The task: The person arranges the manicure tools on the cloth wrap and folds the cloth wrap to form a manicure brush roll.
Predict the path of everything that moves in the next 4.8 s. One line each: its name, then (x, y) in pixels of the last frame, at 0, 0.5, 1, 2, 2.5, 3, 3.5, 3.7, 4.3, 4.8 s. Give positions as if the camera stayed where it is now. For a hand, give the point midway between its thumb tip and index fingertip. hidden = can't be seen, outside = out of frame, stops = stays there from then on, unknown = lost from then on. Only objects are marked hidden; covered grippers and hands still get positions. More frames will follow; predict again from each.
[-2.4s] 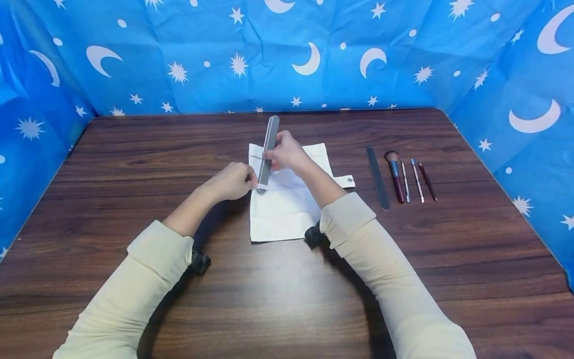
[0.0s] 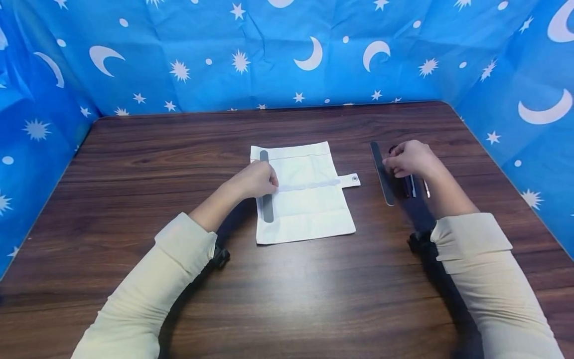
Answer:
black nail file: (382, 174) (380, 173) (372, 165) (286, 149) (286, 163) (284, 170) (283, 178) (281, 183) (286, 188) (286, 188)
left hand: (281, 190) (280, 190) (279, 190) (278, 187) (278, 187) (277, 187) (277, 187) (277, 186) (278, 187) (295, 191)
right hand: (387, 162) (382, 169) (375, 161) (294, 147) (290, 160) (289, 167) (290, 171) (290, 178) (304, 172) (388, 157)

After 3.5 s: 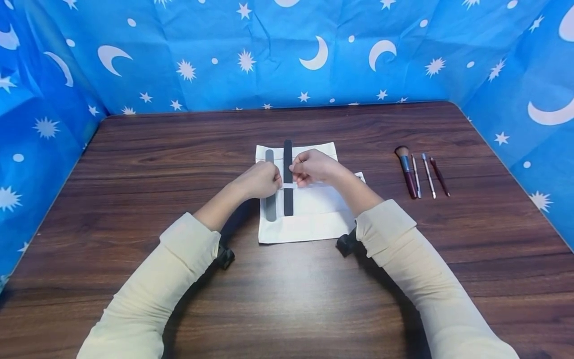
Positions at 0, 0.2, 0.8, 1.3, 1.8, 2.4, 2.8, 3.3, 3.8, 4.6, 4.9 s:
red-handled dusting brush: (407, 172) (407, 172) (407, 172) (407, 172) (410, 172) (407, 166) (394, 152) (347, 137) (313, 146) (306, 166) (306, 168)
left hand: (282, 186) (282, 186) (283, 186) (300, 191) (299, 187) (301, 185) stops
right hand: (295, 170) (295, 178) (309, 172) (394, 158) (412, 166) (411, 162) (399, 147) (352, 133) (318, 142) (310, 163) (308, 152)

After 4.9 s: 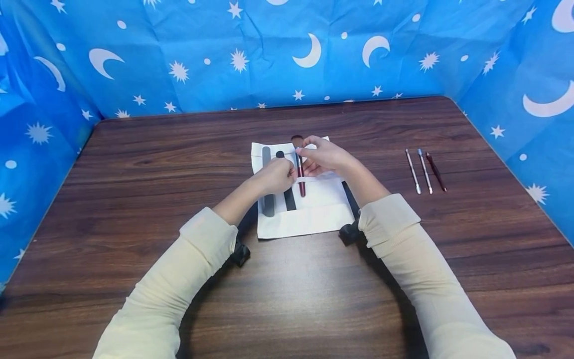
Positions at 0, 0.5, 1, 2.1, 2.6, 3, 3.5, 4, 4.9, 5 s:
red-handled dusting brush: (300, 167) (299, 172) (298, 174) (305, 188) stops
silver cuticle tool: (413, 172) (413, 172) (413, 172) (413, 172) (413, 172) (413, 172) (415, 172) (413, 173) (352, 137) (340, 140)
right hand: (303, 150) (302, 158) (296, 161) (312, 164) (373, 138) (414, 140) (415, 161) (411, 164) (359, 127) (347, 129)

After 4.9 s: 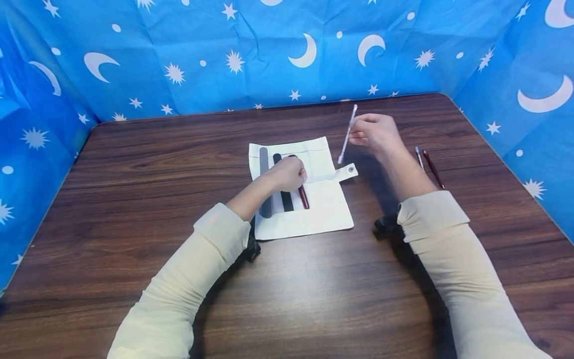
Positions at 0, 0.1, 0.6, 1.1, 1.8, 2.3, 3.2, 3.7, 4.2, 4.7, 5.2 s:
silver cuticle tool: (347, 135) (336, 139) (311, 150) (309, 170) (311, 181) (313, 184) (317, 192) stops
silver cuticle pusher: (420, 161) (420, 161) (420, 161) (420, 161) (420, 161) (420, 161) (420, 161) (427, 169) (421, 164) (380, 145) (333, 145)
left hand: (305, 181) (305, 180) (305, 180) (303, 178) (304, 179) (305, 179) (321, 179) stops
right hand: (355, 126) (344, 128) (318, 142) (315, 159) (316, 169) (318, 177) (416, 150) (426, 167) (422, 162) (381, 144) (338, 144)

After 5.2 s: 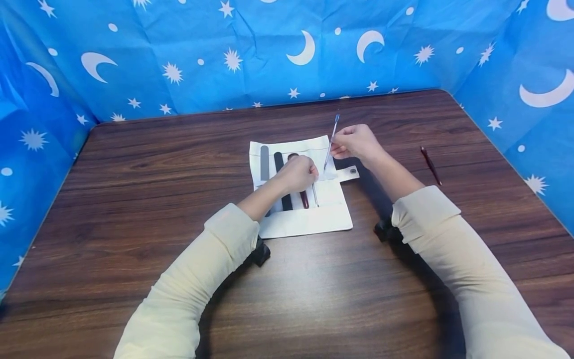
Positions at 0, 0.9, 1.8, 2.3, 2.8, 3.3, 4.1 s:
silver cuticle pusher: (331, 142) (321, 167) (320, 169) (323, 177) (324, 190) stops
right hand: (337, 141) (326, 167) (323, 162) (327, 169) (372, 119) (426, 137) (432, 157)

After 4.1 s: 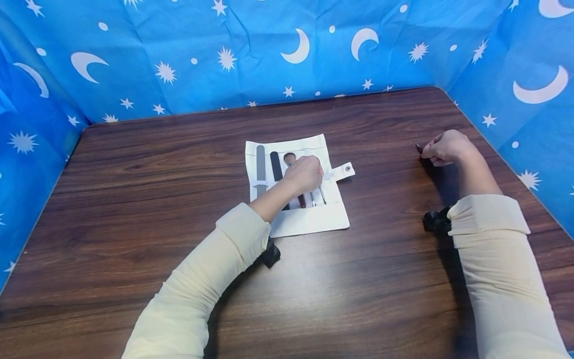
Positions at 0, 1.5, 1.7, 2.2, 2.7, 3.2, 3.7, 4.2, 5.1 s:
gray nail buffer: (262, 181) (262, 181) (262, 181) (262, 181) (262, 181) (262, 181) (262, 181) (262, 181) (266, 192)
silver cuticle tool: (312, 196) (312, 196) (312, 196) (312, 196) (312, 196) (312, 196) (312, 196) (312, 196) (293, 176)
silver cuticle pusher: (322, 190) (322, 190) (322, 190) (322, 190) (322, 190) (322, 190) (322, 190) (322, 190) (305, 170)
thin dark red cuticle trimmer: (426, 160) (329, 146) (328, 149) (328, 168) (328, 171) (328, 185) (327, 183) (327, 183) (324, 168)
left hand: (322, 178) (322, 176) (321, 176) (321, 176) (322, 176) (321, 176) (302, 150) (252, 136) (240, 164)
right hand: (427, 155) (335, 136) (333, 139) (330, 154) (330, 149) (331, 163) (351, 168) (349, 224) (357, 189)

